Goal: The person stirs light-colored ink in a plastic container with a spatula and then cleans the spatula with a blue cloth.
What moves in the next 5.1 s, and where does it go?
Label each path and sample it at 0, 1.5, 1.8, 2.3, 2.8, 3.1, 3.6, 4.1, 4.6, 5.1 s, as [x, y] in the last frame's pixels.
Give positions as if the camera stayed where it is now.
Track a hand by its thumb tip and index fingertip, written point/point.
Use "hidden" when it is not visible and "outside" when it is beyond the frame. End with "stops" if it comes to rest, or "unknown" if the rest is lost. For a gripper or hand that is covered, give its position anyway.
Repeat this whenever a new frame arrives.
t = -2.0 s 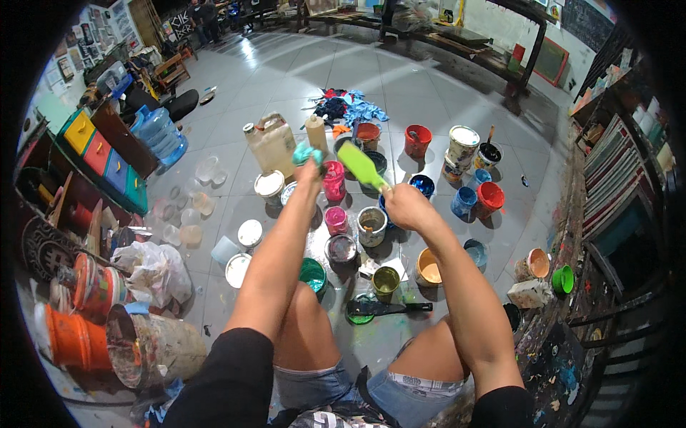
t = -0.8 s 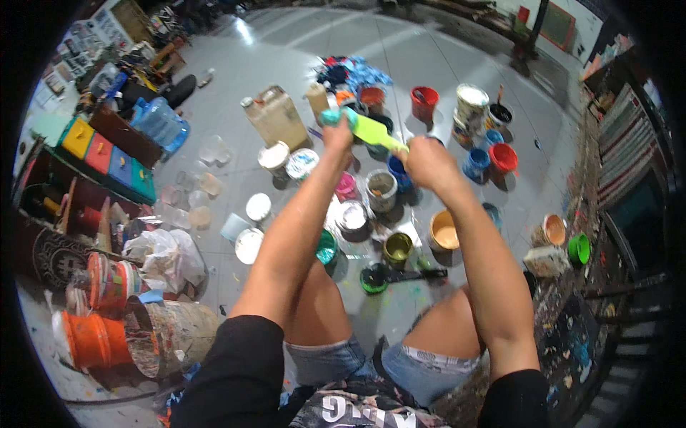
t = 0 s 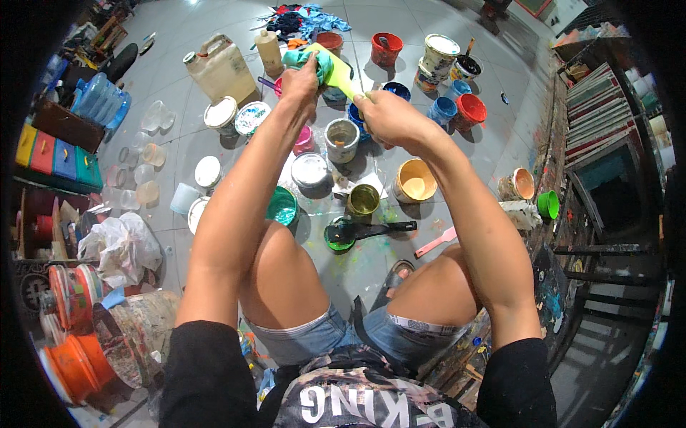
lime green spatula: [343, 81] [333, 51] [323, 49] [326, 64] [329, 64] [315, 80] [345, 74] [351, 91] [342, 96] [337, 87]
turquoise cloth: [308, 61] [320, 63] [304, 61] [302, 71] [306, 71] [267, 71] [273, 61] [284, 74] [277, 76] [269, 59]
left hand: [314, 50]/[318, 57] [331, 58]/[337, 61] [313, 51]/[321, 56] [313, 64]/[312, 66] [315, 61]/[313, 61] [275, 62]/[280, 61] [285, 60]/[285, 58] [299, 75]/[298, 76] [293, 73]/[294, 71] [286, 55]/[290, 58]
right hand: [354, 100]/[366, 121] [348, 77]/[344, 97] [343, 75]/[342, 99] [340, 87]/[342, 111] [350, 90]/[351, 115] [340, 94]/[351, 115] [385, 75]/[395, 99] [391, 90]/[401, 106] [380, 96]/[388, 108] [370, 89]/[377, 118]

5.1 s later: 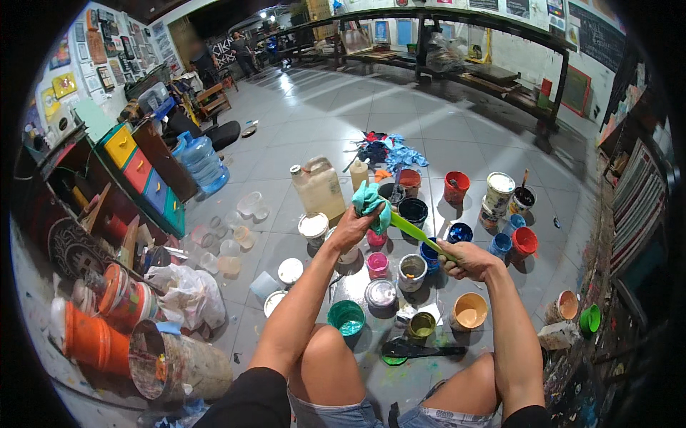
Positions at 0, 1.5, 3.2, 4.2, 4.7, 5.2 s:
lime green spatula: [417, 234] [390, 230] [410, 188] [449, 200] [448, 193] [435, 193]
turquoise cloth: [371, 203] [352, 206] [397, 222] [430, 247] [415, 234] [414, 235]
left hand: [384, 204]/[386, 206] [361, 200]/[367, 200] [411, 218]/[413, 228] [439, 247]/[437, 245] [432, 240]/[431, 235] [409, 216]/[429, 228]
right hand: [441, 238]/[444, 261] [402, 245]/[409, 253] [433, 218]/[432, 227] [448, 210]/[432, 213] [441, 211]/[424, 221] [426, 221]/[428, 234]

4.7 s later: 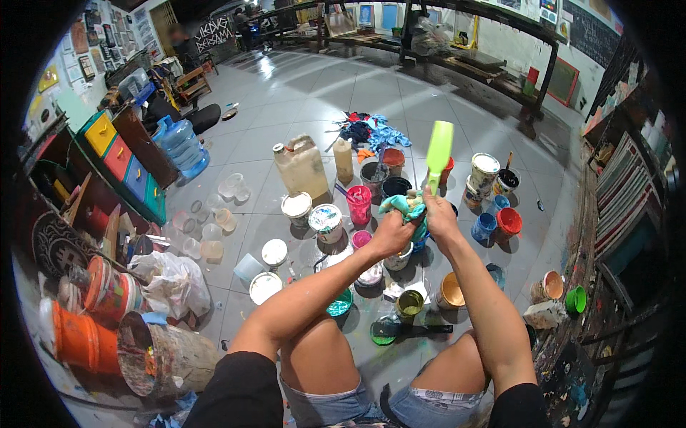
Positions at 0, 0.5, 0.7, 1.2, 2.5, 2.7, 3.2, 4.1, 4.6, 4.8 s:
lime green spatula: [435, 169] [422, 169] [398, 168] [385, 173] [390, 162] [408, 161] [424, 156] [375, 176] [433, 158] [396, 166]
turquoise cloth: [403, 209] [401, 210] [380, 208] [380, 223] [377, 206] [387, 205] [401, 201] [371, 222] [413, 198] [386, 201]
left hand: [420, 214]/[419, 210] [397, 191]/[417, 202] [388, 199]/[404, 199] [345, 175]/[380, 177] [323, 176]/[376, 175] [338, 175]/[392, 176] [379, 183]/[421, 193] [356, 197]/[388, 211] [401, 201]/[417, 204] [367, 186]/[394, 191]
right hand: [428, 187]/[410, 197] [414, 196]/[415, 209] [398, 199]/[399, 207] [386, 208]/[386, 219] [388, 196]/[394, 199] [396, 194]/[401, 198] [413, 185]/[416, 195] [381, 209]/[387, 217] [423, 190]/[424, 198] [399, 202]/[398, 207]

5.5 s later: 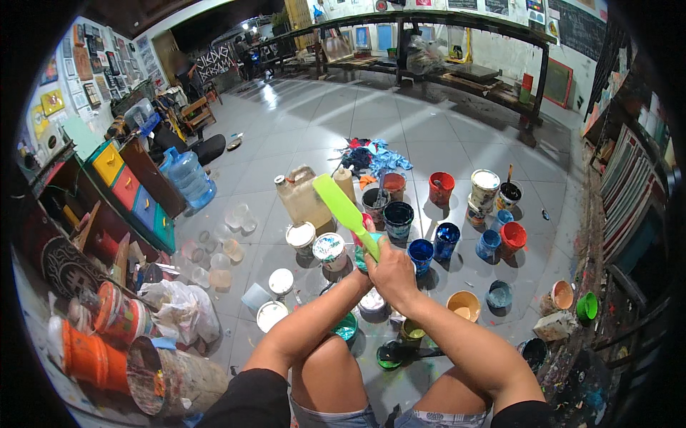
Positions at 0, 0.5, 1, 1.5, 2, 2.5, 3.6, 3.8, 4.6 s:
lime green spatula: [353, 219] [421, 190] [412, 207] [403, 208] [392, 208] [424, 206] [383, 215] [398, 210] [418, 223]
turquoise cloth: [367, 249] [412, 235] [406, 244] [434, 234] [383, 254] hidden [380, 261] [395, 253] [392, 249]
left hand: [408, 249]/[390, 228] [413, 245]/[381, 213] [408, 243]/[380, 206] [436, 257]/[414, 216] [355, 212]/[388, 227] [400, 228]/[426, 236] [354, 218]/[395, 225] [365, 227]/[407, 235] [337, 211]/[386, 204]
right hand: [373, 252]/[386, 243] [423, 220]/[432, 224] [410, 235]/[419, 241] [446, 214]/[441, 227] [387, 237]/[390, 244] [413, 231]/[418, 242] [385, 243]/[390, 250] [399, 236]/[409, 240] [403, 236]/[399, 247]

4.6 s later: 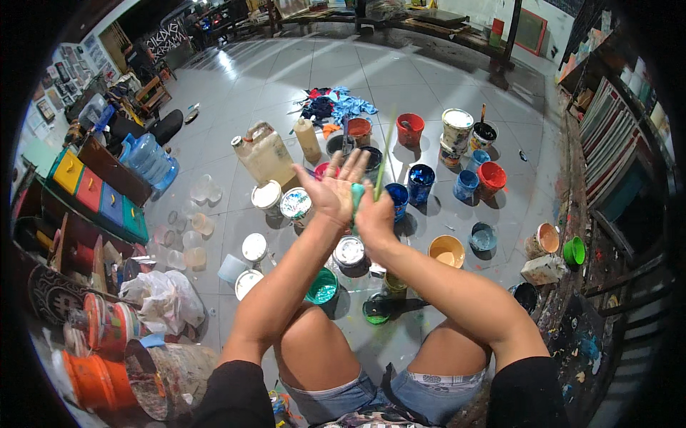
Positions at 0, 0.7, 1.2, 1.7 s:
lime green spatula: [383, 166] [426, 157] [370, 148] [378, 128]
turquoise cloth: [357, 197] [403, 183] [354, 190] [323, 193]
left hand: [290, 163]/[344, 148] [397, 201]/[400, 183] [344, 167]/[345, 161] [303, 166]/[322, 183]
right hand: [368, 181]/[365, 194] [414, 169]/[396, 183] [366, 176]/[359, 195] [372, 161]/[364, 169]

